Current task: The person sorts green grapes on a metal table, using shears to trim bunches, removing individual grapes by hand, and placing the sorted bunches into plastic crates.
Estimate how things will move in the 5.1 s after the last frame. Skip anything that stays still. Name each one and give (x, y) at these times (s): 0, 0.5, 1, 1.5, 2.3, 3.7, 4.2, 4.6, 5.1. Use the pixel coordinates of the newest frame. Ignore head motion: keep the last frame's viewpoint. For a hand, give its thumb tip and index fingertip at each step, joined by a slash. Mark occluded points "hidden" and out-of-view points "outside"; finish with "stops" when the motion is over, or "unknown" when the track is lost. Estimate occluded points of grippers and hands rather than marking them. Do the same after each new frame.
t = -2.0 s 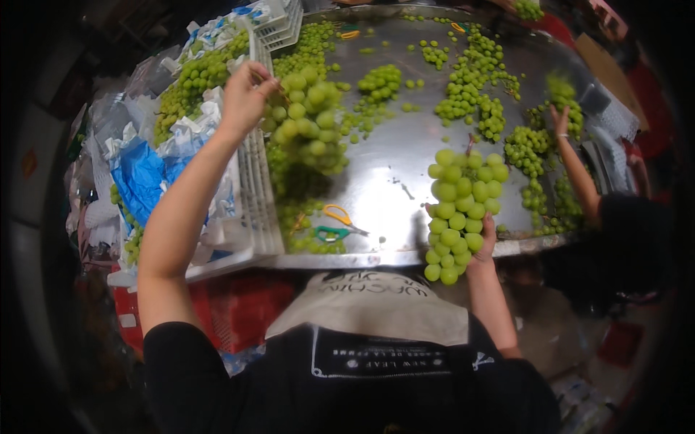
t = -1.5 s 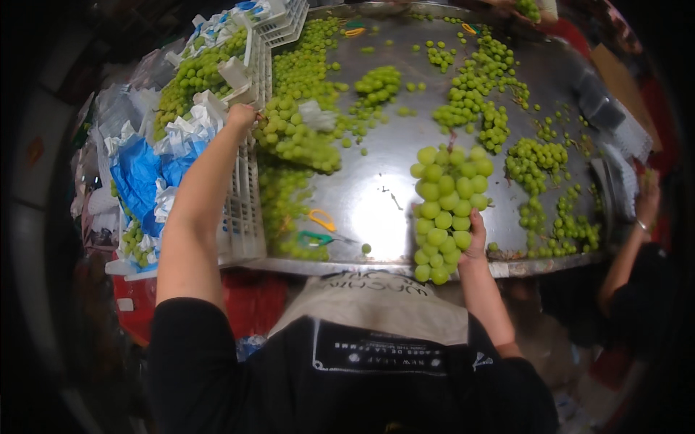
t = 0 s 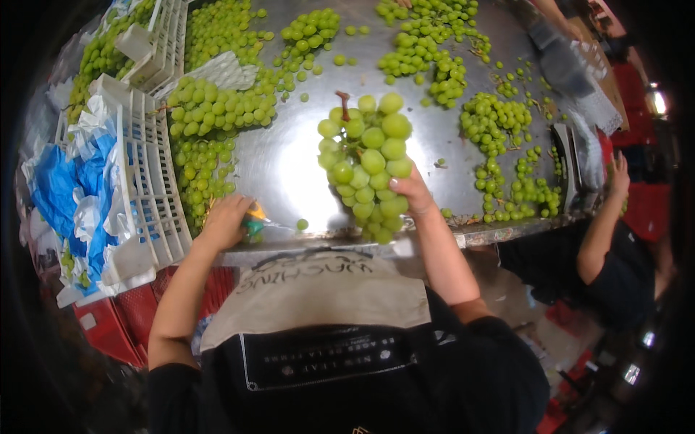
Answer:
tapered green grape bunch: (369, 161) (355, 166) (343, 178) (364, 172) (370, 163) (370, 177) (361, 179) (351, 183) (337, 162)
green and yellow shears: (256, 220) (256, 220) (256, 220) (255, 223) (242, 211) (250, 201) (267, 203) (269, 208) (284, 196)
single green grape: hidden (326, 167) (229, 161) (265, 173) stops
left hand: (245, 225)/(254, 202) (321, 180)/(327, 152) (228, 148)/(240, 164) (246, 217)/(254, 203) (246, 227)/(252, 202) (268, 219)/(276, 187) (282, 224)/(290, 189) (280, 226)/(291, 199) (300, 190)/(301, 193)
right hand: (390, 181)/(373, 138) (374, 178)/(352, 143) (366, 190)/(343, 158) (389, 164)/(353, 163) (397, 171)/(371, 145) (404, 184)/(366, 166) (391, 192)/(356, 171) (369, 212)/(355, 161) (343, 164)/(343, 138)

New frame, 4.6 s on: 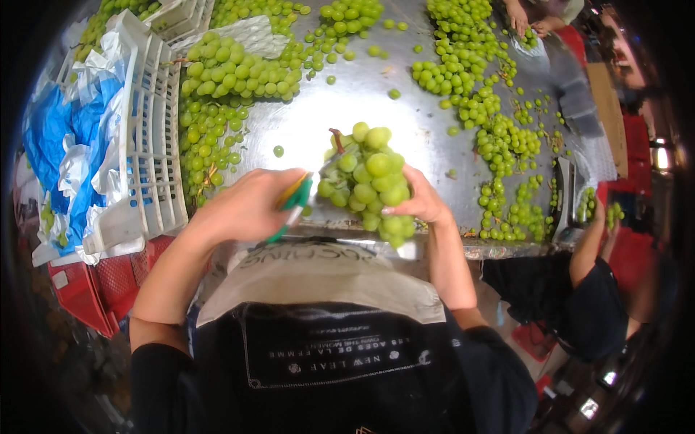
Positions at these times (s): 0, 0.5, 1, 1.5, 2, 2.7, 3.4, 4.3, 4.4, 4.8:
tapered green grape bunch: (369, 177) (354, 153) (358, 148) (358, 148) (351, 138) (350, 139) (384, 125) (395, 117) (398, 118) (384, 105)
green and yellow shears: (300, 192) (300, 179) (317, 168) (312, 166) (268, 188) (291, 197) stops
left hand: (292, 211)/(307, 183) (310, 174)/(309, 177) (317, 164)/(309, 169) (314, 167)/(309, 169) (271, 203)/(267, 174) (339, 175)/(333, 141) (346, 177)/(342, 142) (362, 192)/(350, 159) (357, 187)/(349, 160) (334, 124)/(325, 81)
right hand: (383, 210)/(375, 156) (361, 155)/(362, 129) (312, 178)/(300, 185) (304, 185)/(297, 188) (354, 167)/(381, 109) (365, 136)/(365, 123) (425, 116)/(366, 110) (417, 115)/(380, 100) (428, 117)/(384, 99) (438, 116)/(406, 91)

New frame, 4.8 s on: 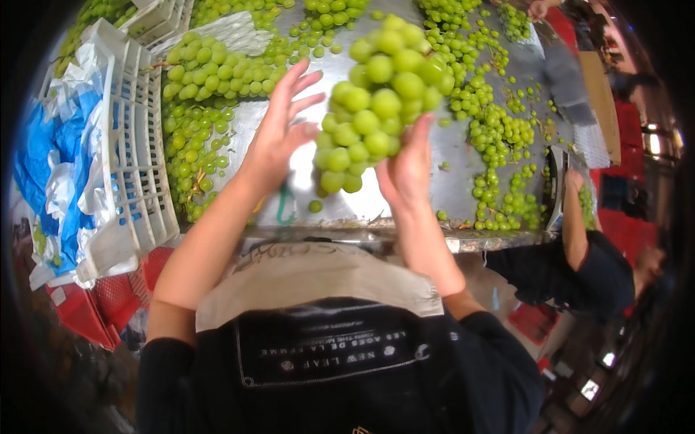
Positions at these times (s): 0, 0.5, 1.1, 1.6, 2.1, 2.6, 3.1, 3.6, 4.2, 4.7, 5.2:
tapered green grape bunch: (378, 103) (314, 111) (307, 97) (310, 103) (311, 98) (403, 108) (395, 127) (379, 150) (389, 135) (388, 129) (410, 95)
left hand: (326, 127)/(314, 80) (293, 97)/(323, 95) (306, 103)/(286, 79) (274, 101)/(320, 93) (288, 103)/(300, 84) (324, 175)/(334, 112) (336, 106)/(336, 57) (350, 77)/(354, 65) (352, 168)/(371, 153) (354, 171)/(318, 93) (367, 188)/(348, 95)
right hand: (435, 114)/(399, 87) (346, 163)/(361, 131) (328, 172)/(333, 155) (376, 119)/(377, 100) (372, 129)/(388, 89) (451, 113)/(366, 78) (424, 115)/(347, 106) (394, 126)/(328, 128) (429, 128)/(363, 101) (427, 143)/(366, 108) (450, 128)/(401, 82)

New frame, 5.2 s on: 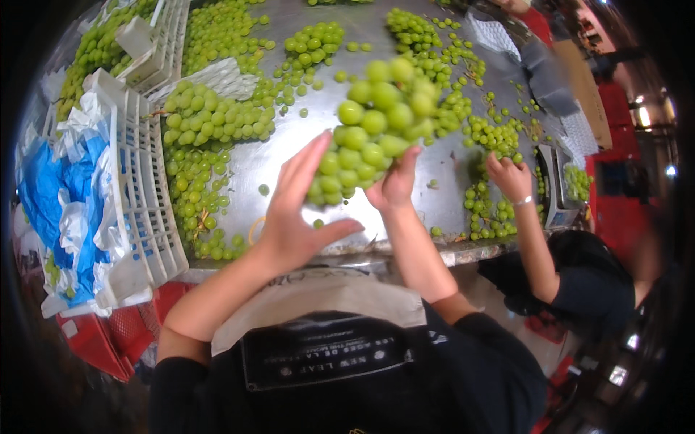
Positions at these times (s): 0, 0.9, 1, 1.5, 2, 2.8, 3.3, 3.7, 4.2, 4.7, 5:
tapered green grape bunch: (375, 128) (386, 147) (385, 149) (411, 142) (485, 103) (456, 85) stops
long green grape bunch: (213, 115) (213, 115) (213, 115) (213, 115) (213, 115) (214, 110) (207, 114) (246, 95) (331, 153) stops
green and yellow shears: (258, 229) (258, 229) (258, 229) (258, 229) (258, 229) (258, 229) (258, 229) (258, 229) (258, 229) (280, 230) (280, 228)
left hand: (350, 216)/(321, 136) (339, 209)/(334, 175) (343, 204)/(330, 171) (319, 196)/(307, 155) (270, 177)/(268, 158) (231, 118)/(214, 125) (167, 106)/(169, 108) (228, 86)/(229, 84) (354, 208)/(364, 203) (277, 239)/(272, 220) (273, 240)/(270, 218)
right hand: (420, 150)/(373, 113) (430, 142)/(378, 121) (428, 143)/(382, 124) (448, 138)/(416, 126) (499, 86)/(489, 92) (350, 124)/(360, 91) (249, 144)/(244, 101) (303, 137)/(297, 127) (387, 156)/(360, 161) (390, 184)/(393, 175) (370, 189)/(378, 177)

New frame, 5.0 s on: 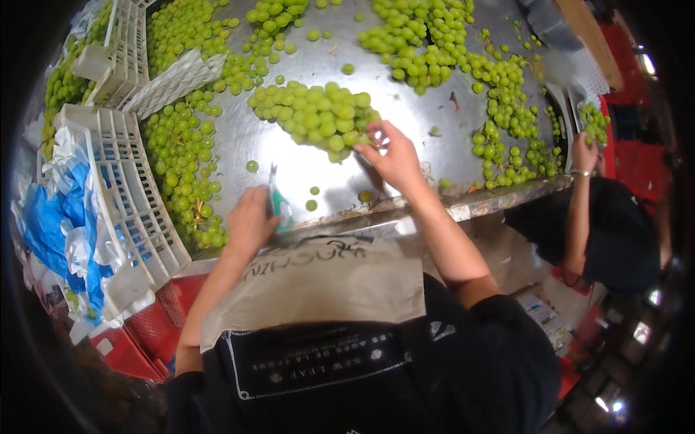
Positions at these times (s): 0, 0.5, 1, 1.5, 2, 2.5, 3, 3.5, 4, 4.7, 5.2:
green and yellow shears: (276, 202) (259, 198) (275, 200) (308, 180) (320, 175) (326, 166) (316, 166) (323, 166) (330, 159) (321, 151) (319, 162)
left hand: (272, 216)/(265, 194) (255, 212)/(250, 189) (290, 215)/(288, 183) (320, 173)/(321, 181) (334, 166)/(333, 174) (336, 156)/(334, 168) (324, 160)/(318, 169) (326, 164)/(306, 167) (336, 157)/(312, 162) (333, 139)/(329, 149) (331, 134)/(342, 140)
right hand: (363, 145)/(370, 131) (348, 134)/(355, 107) (349, 134)/(349, 110) (357, 118)/(357, 96) (360, 121)/(360, 103) (358, 121)/(360, 105) (351, 116)/(355, 100) (348, 118)/(350, 102) (349, 119)/(349, 105) (332, 180)/(354, 105) (313, 179)/(314, 134)

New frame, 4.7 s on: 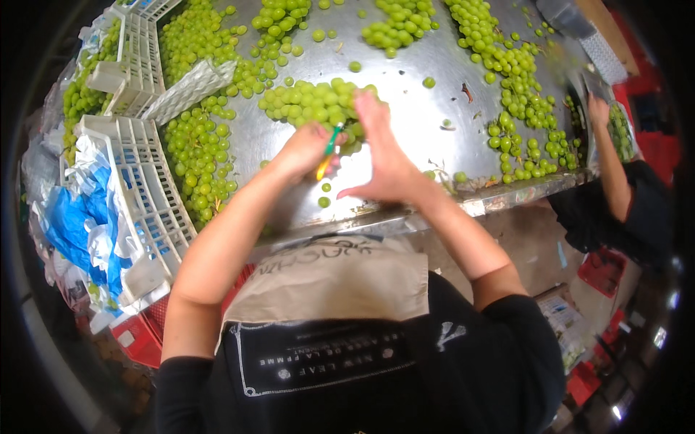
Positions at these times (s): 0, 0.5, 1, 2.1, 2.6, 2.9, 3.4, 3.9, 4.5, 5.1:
long green grape bunch: (316, 106) (316, 106) (316, 106) (316, 106) (316, 106) (316, 106) (316, 106) (316, 116) (337, 102) (277, 114)
green and yellow shears: (330, 148) (326, 159) (327, 160) (351, 181) (361, 183) (364, 183) (312, 189) (272, 173) (272, 173) hidden
left hand: (341, 135)/(338, 146) (337, 131)/(348, 136) (339, 137)/(345, 142) (352, 165)/(361, 171) (371, 177)/(369, 171) (369, 178)/(365, 171) (311, 197)/(314, 185) (355, 168)/(354, 150) (330, 157)/(313, 85) (271, 99)/(301, 80)
right hand: (339, 176)/(355, 101) (321, 175)/(317, 131) (323, 179)/(315, 132) (380, 165)/(382, 162) (372, 169)/(363, 176) (354, 182)/(350, 188) (384, 177)/(385, 163) (371, 145)/(381, 122) (420, 89)/(384, 88) (403, 99)/(329, 113)

